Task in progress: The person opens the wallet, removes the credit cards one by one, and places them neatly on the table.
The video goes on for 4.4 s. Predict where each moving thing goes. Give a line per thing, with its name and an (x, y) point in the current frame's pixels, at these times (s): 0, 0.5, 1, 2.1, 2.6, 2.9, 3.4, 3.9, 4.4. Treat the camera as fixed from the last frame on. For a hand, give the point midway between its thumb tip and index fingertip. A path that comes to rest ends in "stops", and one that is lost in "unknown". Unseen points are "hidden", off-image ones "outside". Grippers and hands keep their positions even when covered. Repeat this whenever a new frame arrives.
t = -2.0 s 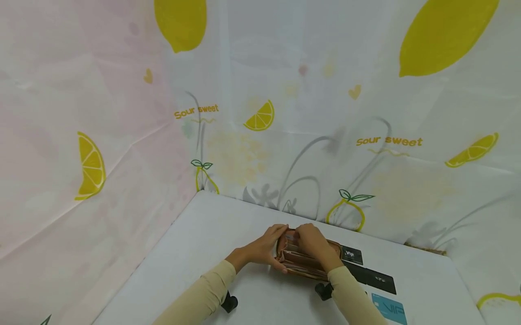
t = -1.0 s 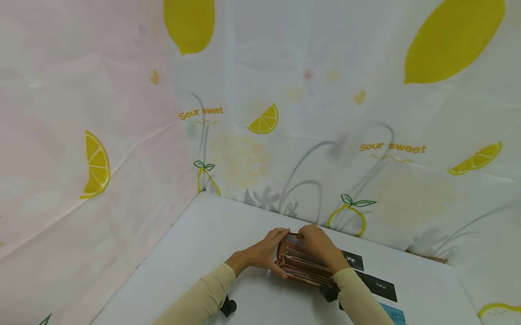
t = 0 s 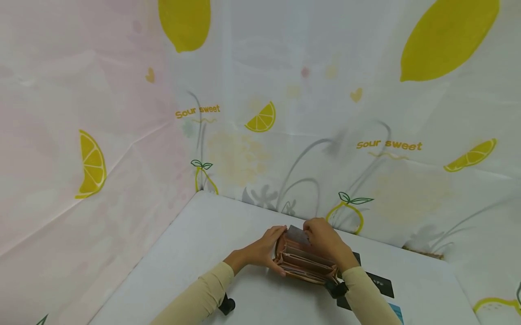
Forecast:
white and lilac card: (298, 235) (323, 231) (363, 250) (374, 261) (370, 261) (376, 264) stops
right hand: (302, 234) (327, 231) (368, 248) (373, 258) (364, 264) (361, 253) (318, 239) (305, 242) (303, 244)

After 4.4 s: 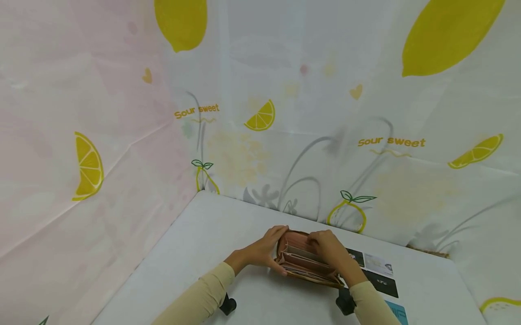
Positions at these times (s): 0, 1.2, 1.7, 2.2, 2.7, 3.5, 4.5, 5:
black card: hidden hidden (309, 244) (314, 242) (325, 237) (345, 233) (345, 243) (343, 241)
right hand: (304, 244) (314, 249) (311, 247) (316, 240) (326, 232) (347, 232) (348, 239) (344, 243)

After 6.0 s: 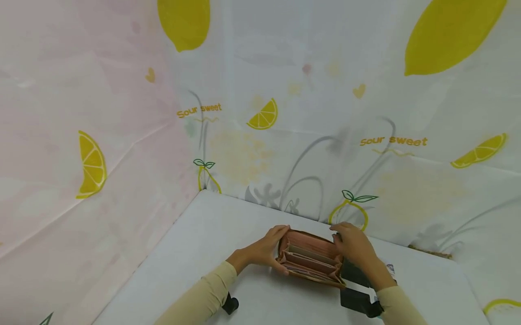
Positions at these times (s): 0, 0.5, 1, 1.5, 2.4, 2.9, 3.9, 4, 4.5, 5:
dark blue VIP card: hidden hidden hidden hidden hidden hidden hidden hidden (294, 258) (314, 256)
right hand: (328, 234) (297, 263) (290, 271) (291, 271) (294, 272) (290, 270) (290, 268) (291, 269) (295, 263) (313, 258)

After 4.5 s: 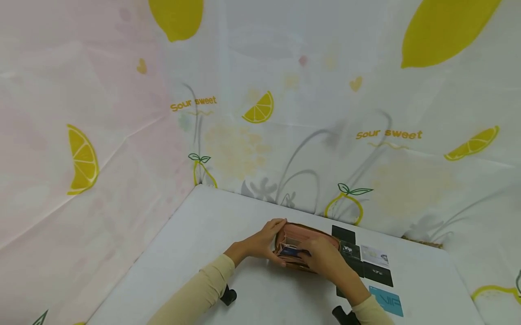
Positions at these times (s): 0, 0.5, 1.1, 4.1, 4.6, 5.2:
dark blue VIP card: (291, 252) (310, 249) (344, 251) (401, 276) (400, 274) (409, 281)
right hand: (292, 256) (309, 251) (340, 252) (395, 285) (388, 272) (320, 262)

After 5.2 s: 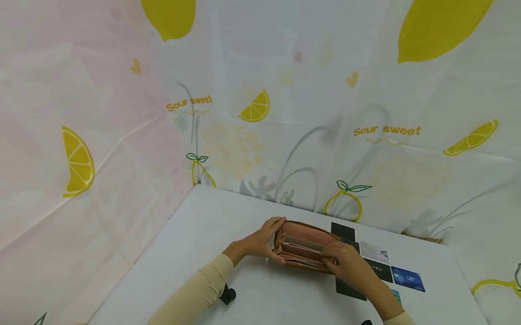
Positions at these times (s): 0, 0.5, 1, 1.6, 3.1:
black card: hidden hidden hidden (305, 261) (323, 255)
right hand: (319, 260) (311, 267) (310, 269) (316, 265) (325, 250)

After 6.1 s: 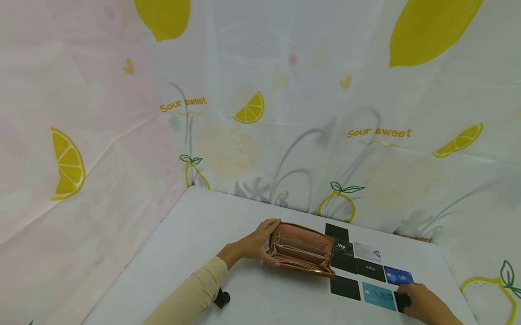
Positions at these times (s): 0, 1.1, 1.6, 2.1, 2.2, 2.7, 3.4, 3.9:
black card: (402, 302) (412, 310) stops

